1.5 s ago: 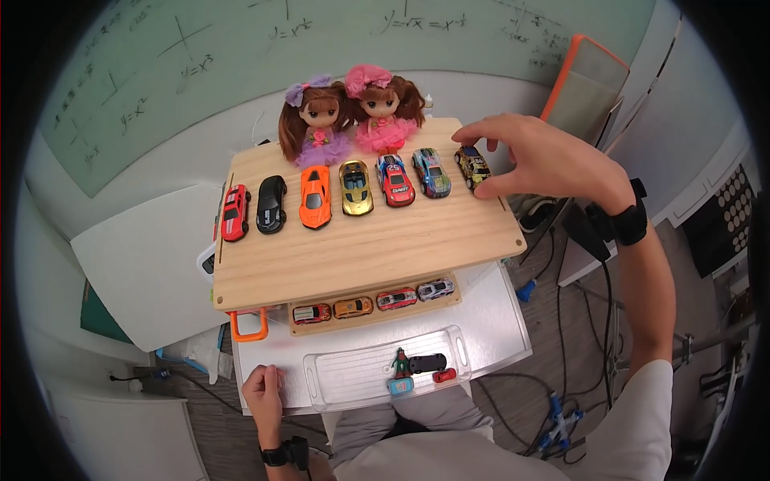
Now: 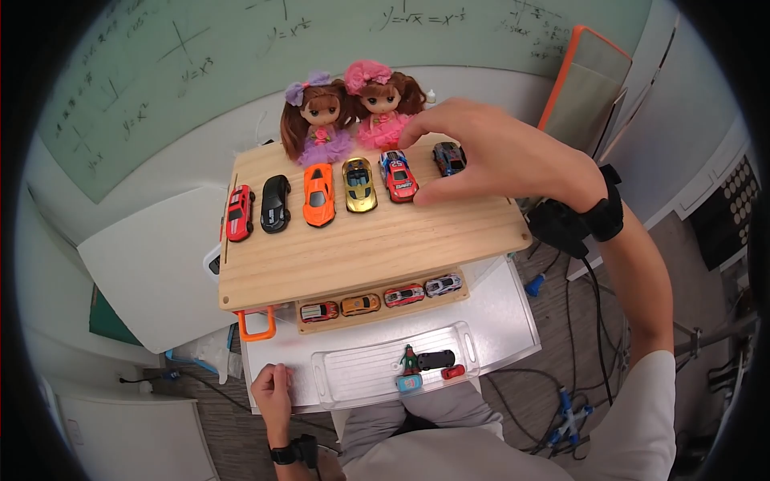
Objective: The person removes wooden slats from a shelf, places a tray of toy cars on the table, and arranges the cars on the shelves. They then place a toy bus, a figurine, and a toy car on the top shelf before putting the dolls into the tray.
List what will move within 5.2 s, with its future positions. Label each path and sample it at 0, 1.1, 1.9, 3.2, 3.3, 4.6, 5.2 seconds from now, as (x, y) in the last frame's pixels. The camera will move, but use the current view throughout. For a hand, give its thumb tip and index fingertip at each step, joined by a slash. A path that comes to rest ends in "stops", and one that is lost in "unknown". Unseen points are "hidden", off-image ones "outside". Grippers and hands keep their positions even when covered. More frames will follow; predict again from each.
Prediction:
gold toy convertible: (359, 184) (359, 184) (377, 181) (382, 177) stops
red and blue toy race car: (398, 176) (414, 170) stops
right hand: (427, 196)/(414, 143) (388, 207)/(378, 144) (390, 208)/(384, 149) (384, 203)/(371, 143) (368, 213)/(354, 151) (330, 215)/(322, 159) (377, 160)/(375, 123)

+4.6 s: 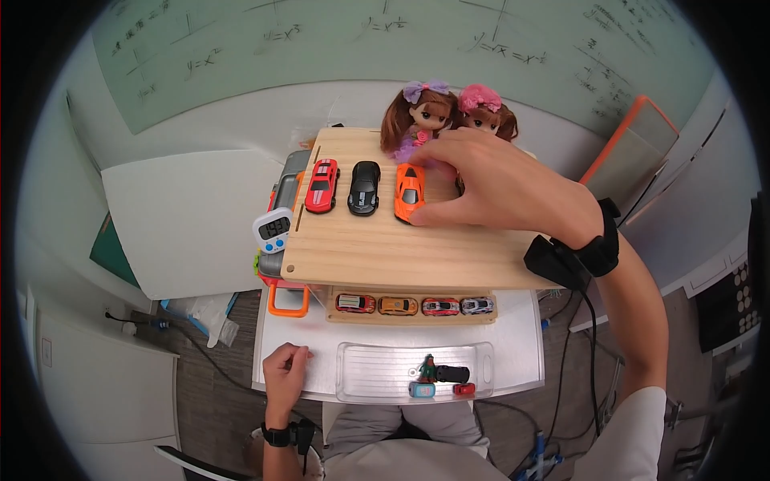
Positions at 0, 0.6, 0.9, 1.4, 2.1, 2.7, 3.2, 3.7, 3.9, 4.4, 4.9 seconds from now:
right hand: (425, 215)/(423, 160) (487, 180)/(485, 146) (521, 214)/(523, 173) (512, 226)/(512, 177) (516, 223)/(513, 176) (510, 220)/(510, 171) (385, 217)/(397, 160) (368, 215)/(378, 157) (367, 216)/(380, 159) (402, 212)/(405, 146) (416, 218)/(415, 158)

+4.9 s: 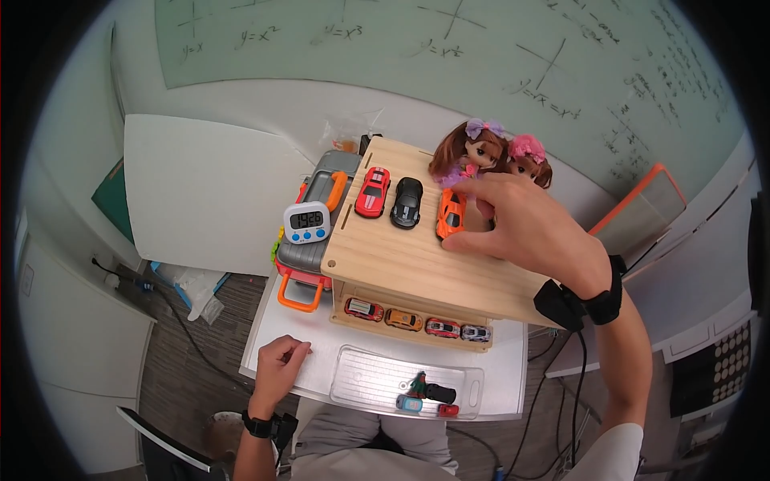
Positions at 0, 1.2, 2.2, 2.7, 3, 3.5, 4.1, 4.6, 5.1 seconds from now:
dark blue toy car: (440, 393) (440, 393) (440, 393) (452, 385) (460, 379) (491, 382) (496, 385) stops
right hand: (457, 243)/(463, 188) (442, 242)/(452, 183) (476, 380)/(478, 361) (440, 405)/(447, 387) (468, 394)/(470, 369) (488, 396)/(505, 386) (503, 391)/(499, 373) (492, 401)/(501, 373) (494, 400)/(509, 367)

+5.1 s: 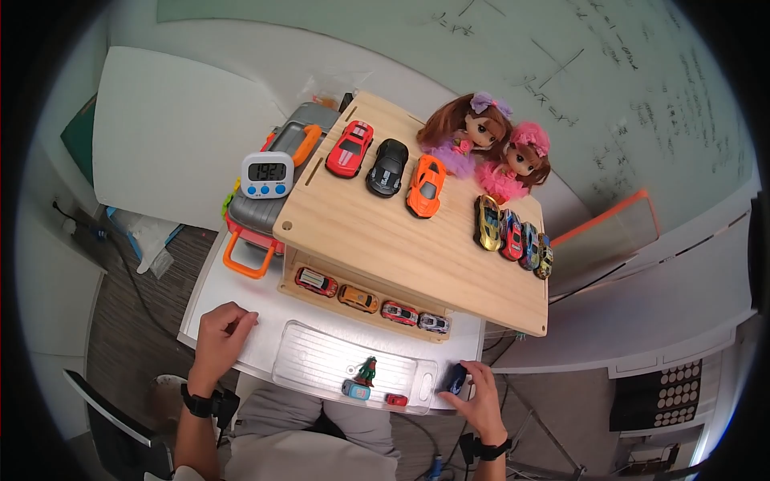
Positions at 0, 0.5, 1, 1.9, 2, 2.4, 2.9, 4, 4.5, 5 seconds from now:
dark blue toy car: (454, 380) (568, 357) (503, 225) (465, 206) stops
light blue toy bus: (356, 390) (356, 390) (356, 390) (356, 390) (356, 390) (356, 390) (356, 390) (371, 394) (488, 282) (474, 267)
right hand: (446, 395)/(465, 363) (554, 376)/(580, 343) (484, 264)/(526, 203) (469, 238)/(480, 189) (470, 238)/(481, 187) (472, 236)/(483, 187) (502, 271)/(525, 216) (390, 409)/(384, 383) (497, 315)/(506, 262) (481, 293)/(494, 245)

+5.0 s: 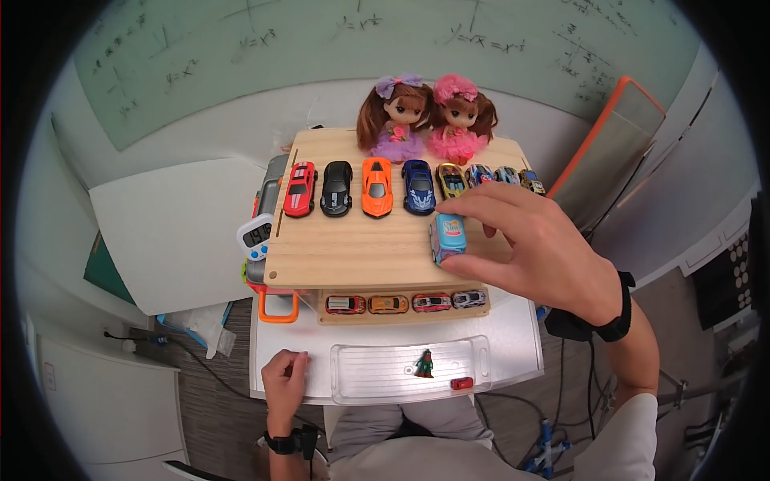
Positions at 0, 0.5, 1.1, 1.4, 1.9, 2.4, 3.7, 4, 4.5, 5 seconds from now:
green and brown figurine: (425, 363) (425, 363) (425, 363) (424, 364) (434, 382) (477, 354) (455, 211) stops
right hand: (459, 262)/(454, 210) (460, 261)/(454, 213) (466, 375)/(450, 359) (443, 372)/(436, 359) (454, 379)/(457, 368) (499, 360)/(489, 337) (473, 219)/(457, 196) (473, 217)/(457, 195) (553, 242)/(543, 198) (475, 377)/(475, 376)

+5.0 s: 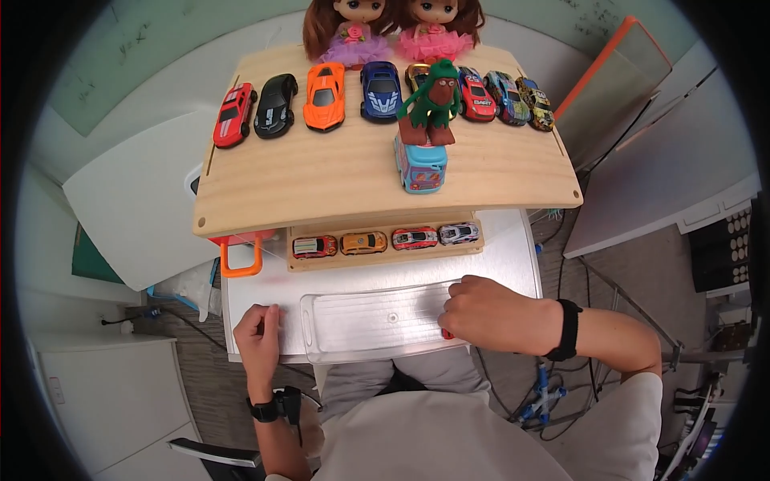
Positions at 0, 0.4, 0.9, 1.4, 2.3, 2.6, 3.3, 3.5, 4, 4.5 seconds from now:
small red toy car: (448, 333) (442, 326) (436, 319) (432, 312) (544, 177) (510, 157) (497, 157) (493, 159) (478, 161) (471, 160)
right hand: (469, 328)/(468, 326) (457, 324)/(460, 321) (450, 317)/(440, 308) (441, 315)/(443, 307) (542, 204)/(531, 165) (520, 178)/(514, 143) (503, 184)/(512, 136) (492, 181)/(512, 145) (504, 178)/(502, 149) (485, 183)/(490, 132)

